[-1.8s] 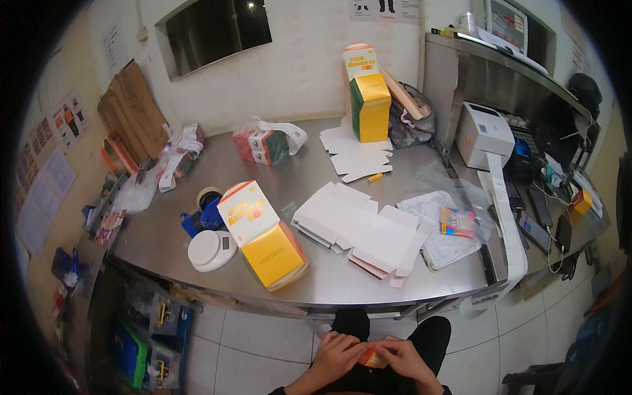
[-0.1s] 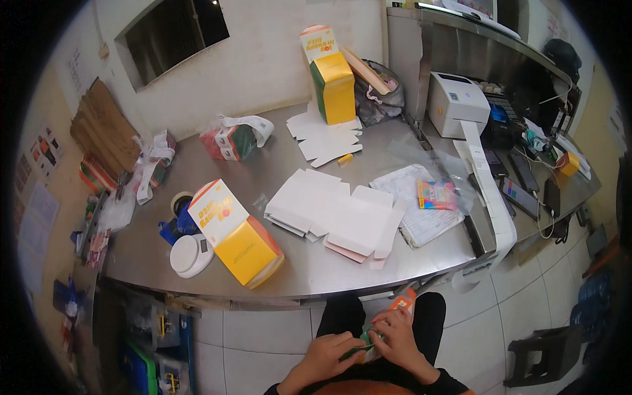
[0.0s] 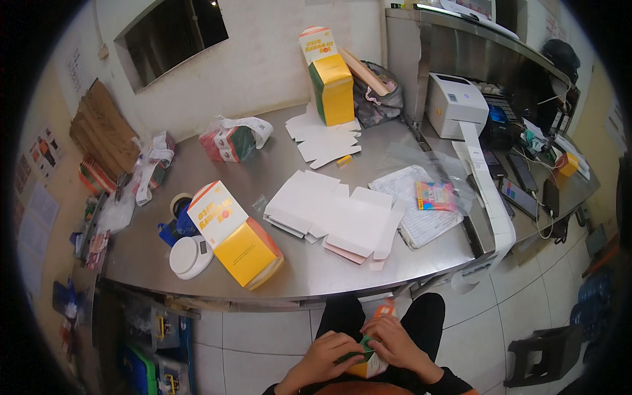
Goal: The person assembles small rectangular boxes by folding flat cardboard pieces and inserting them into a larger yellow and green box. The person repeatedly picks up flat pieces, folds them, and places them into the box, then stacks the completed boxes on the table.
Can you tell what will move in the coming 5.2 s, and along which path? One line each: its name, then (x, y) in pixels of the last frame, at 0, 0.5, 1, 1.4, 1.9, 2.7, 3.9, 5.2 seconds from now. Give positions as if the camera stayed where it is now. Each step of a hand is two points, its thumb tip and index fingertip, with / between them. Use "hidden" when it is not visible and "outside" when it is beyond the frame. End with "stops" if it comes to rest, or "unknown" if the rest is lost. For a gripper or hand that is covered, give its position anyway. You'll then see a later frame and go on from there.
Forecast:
yellow, green and orange cardboard box: (371, 351) (378, 346) (362, 325) (350, 332) (351, 362) (354, 352) (343, 327) (366, 325)
left hand: (358, 357)/(359, 349) (362, 353)/(367, 346) (335, 359)/(328, 354) (332, 355)/(337, 347) (354, 370)/(361, 353) (353, 357)/(354, 351) (343, 327)/(337, 324) (362, 340)/(358, 335)
right hand: (370, 343)/(370, 337) (372, 347)/(368, 345) (388, 361)/(410, 332) (386, 333)/(375, 316) (357, 381)/(353, 369) (377, 366)/(377, 361) (357, 336)/(356, 326) (356, 343)/(354, 338)

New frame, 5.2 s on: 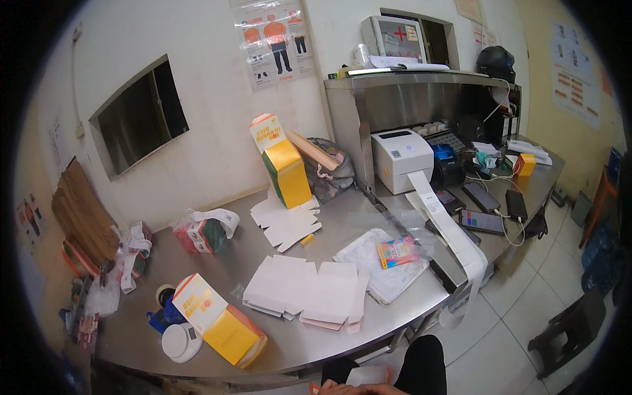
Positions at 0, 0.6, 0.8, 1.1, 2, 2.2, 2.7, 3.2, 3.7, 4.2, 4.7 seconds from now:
yellow, green and orange cardboard box: (359, 380) (342, 384) (344, 388) (332, 388) (348, 381) (344, 393) (352, 384) (363, 386) (366, 378) outside (221, 320)
left hand: (358, 394)/(353, 391) (352, 393)/(341, 380) outside/(350, 385) outside/(356, 388) outside/(360, 392) outside/(359, 392) (340, 388)/(351, 385) (352, 392)/(360, 383) (349, 387)/(356, 381) outside/(338, 383) (226, 337)/(203, 322)
right hand: outside/(353, 394) (376, 373)/(366, 366) (366, 377)/(362, 376) (362, 382)/(364, 384) outside outside (373, 381)/(376, 366) (375, 383)/(369, 376) (381, 373)/(376, 361) (362, 390)/(355, 379) (225, 302)/(226, 303)

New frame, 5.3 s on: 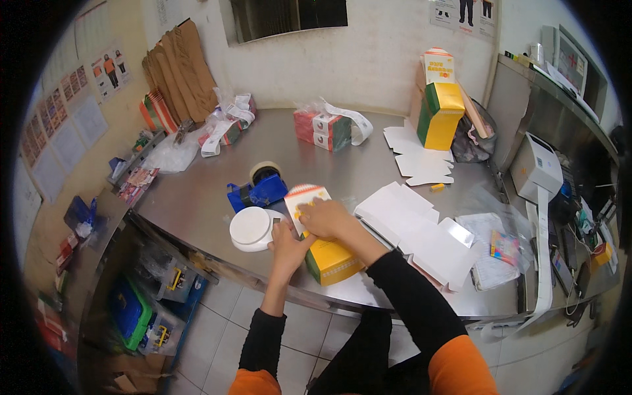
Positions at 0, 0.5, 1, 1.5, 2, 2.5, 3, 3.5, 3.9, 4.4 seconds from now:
yellow, green and orange cardboard box: (322, 240) (325, 246) (332, 247) (337, 247) (330, 247) (326, 238) (326, 231) stops
yellow, green and orange cardboard box: (415, 229) (415, 229) (415, 229) (415, 229) (415, 229) (414, 229) (411, 228) (460, 249) (479, 345) (451, 346)
left hand: (318, 231)/(292, 213) (324, 207)/(332, 188) (326, 211)/(321, 199) (321, 196)/(319, 181) (325, 203)/(328, 192) (328, 209)/(337, 196) (324, 195)/(332, 176) (447, 236)/(452, 202) (480, 361)/(481, 352) (420, 369)/(423, 366)
right hand: (305, 217)/(304, 206) (311, 212)/(316, 208) (314, 240)/(321, 223) (326, 219)/(332, 225) (328, 215)/(333, 219) (387, 238)/(393, 225) (394, 227)/(395, 223) (485, 278)/(483, 259) (485, 373)/(487, 375) (433, 380)/(437, 375)

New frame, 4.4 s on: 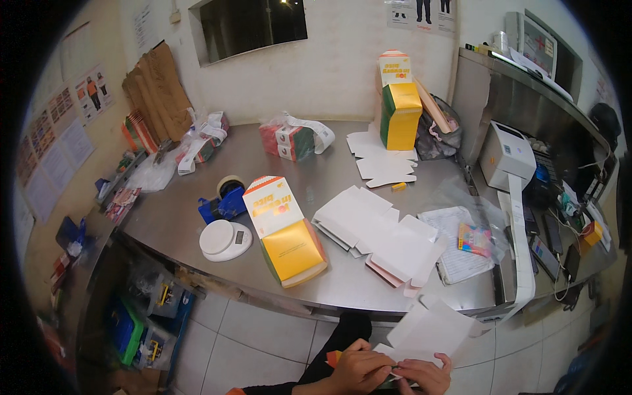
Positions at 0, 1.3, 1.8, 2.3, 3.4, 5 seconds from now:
yellow, green and orange cardboard box: (415, 343) (431, 393) (445, 384) (438, 374) (410, 346) (392, 354)
left hand: (385, 367)/(389, 364) (378, 364)/(381, 356) (379, 358)/(381, 352) (374, 359)/(376, 355) (389, 336)/(389, 347) (379, 350)/(382, 346)
right hand: (398, 377)/(400, 372) (390, 388)/(393, 381) (390, 387)/(393, 382) (389, 378)/(395, 369) (393, 359)/(398, 353) (395, 343)/(391, 337)

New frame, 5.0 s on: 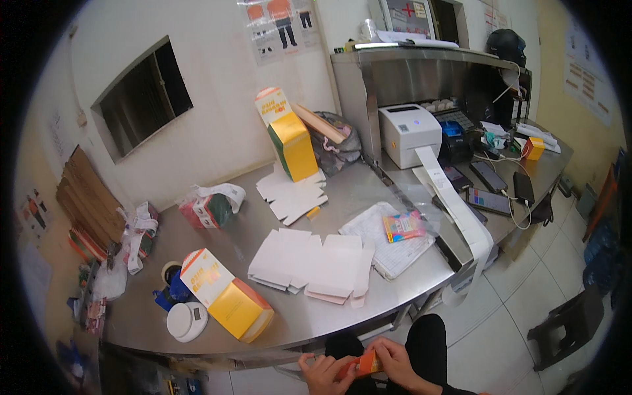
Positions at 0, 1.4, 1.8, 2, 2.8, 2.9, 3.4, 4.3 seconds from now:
yellow, green and orange cardboard box: (360, 364) (358, 362) (372, 357) (349, 349) (394, 343) (406, 349) (398, 371) (381, 331)
left hand: (354, 364)/(354, 360) (374, 377)/(377, 364) (339, 350)/(333, 340) (304, 335)/(309, 329) (361, 362)/(358, 334) (376, 369)/(369, 343) (391, 376)/(395, 369) (357, 369)/(358, 360)
right hand: (369, 351)/(364, 347) (386, 367)/(379, 366) (392, 351)/(405, 331) (385, 351)/(395, 333) (390, 363)/(391, 356) (391, 363)/(396, 356) (390, 368)/(386, 365) (415, 364)/(427, 345)

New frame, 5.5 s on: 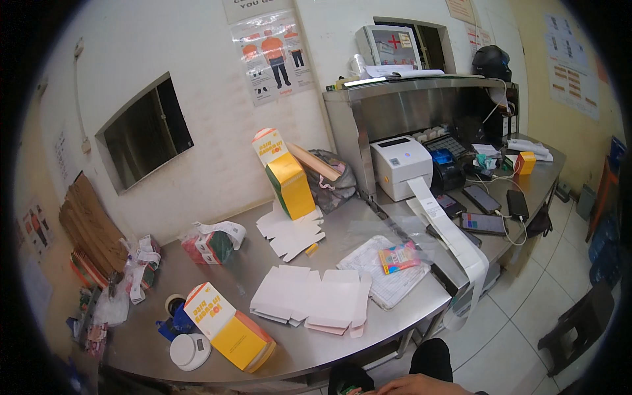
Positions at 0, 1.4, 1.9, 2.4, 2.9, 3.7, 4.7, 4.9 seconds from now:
yellow, green and orange cardboard box: (357, 391) (352, 393) (375, 382) (380, 382) (377, 394) outside (352, 390) (356, 385)
left hand: (379, 389)/(377, 376) (335, 387)/(335, 391) outside outside outside outside/(344, 377) outside outside
right hand: outside outside outside outside outside (361, 379)/(360, 373) (376, 394)/(368, 392) outside

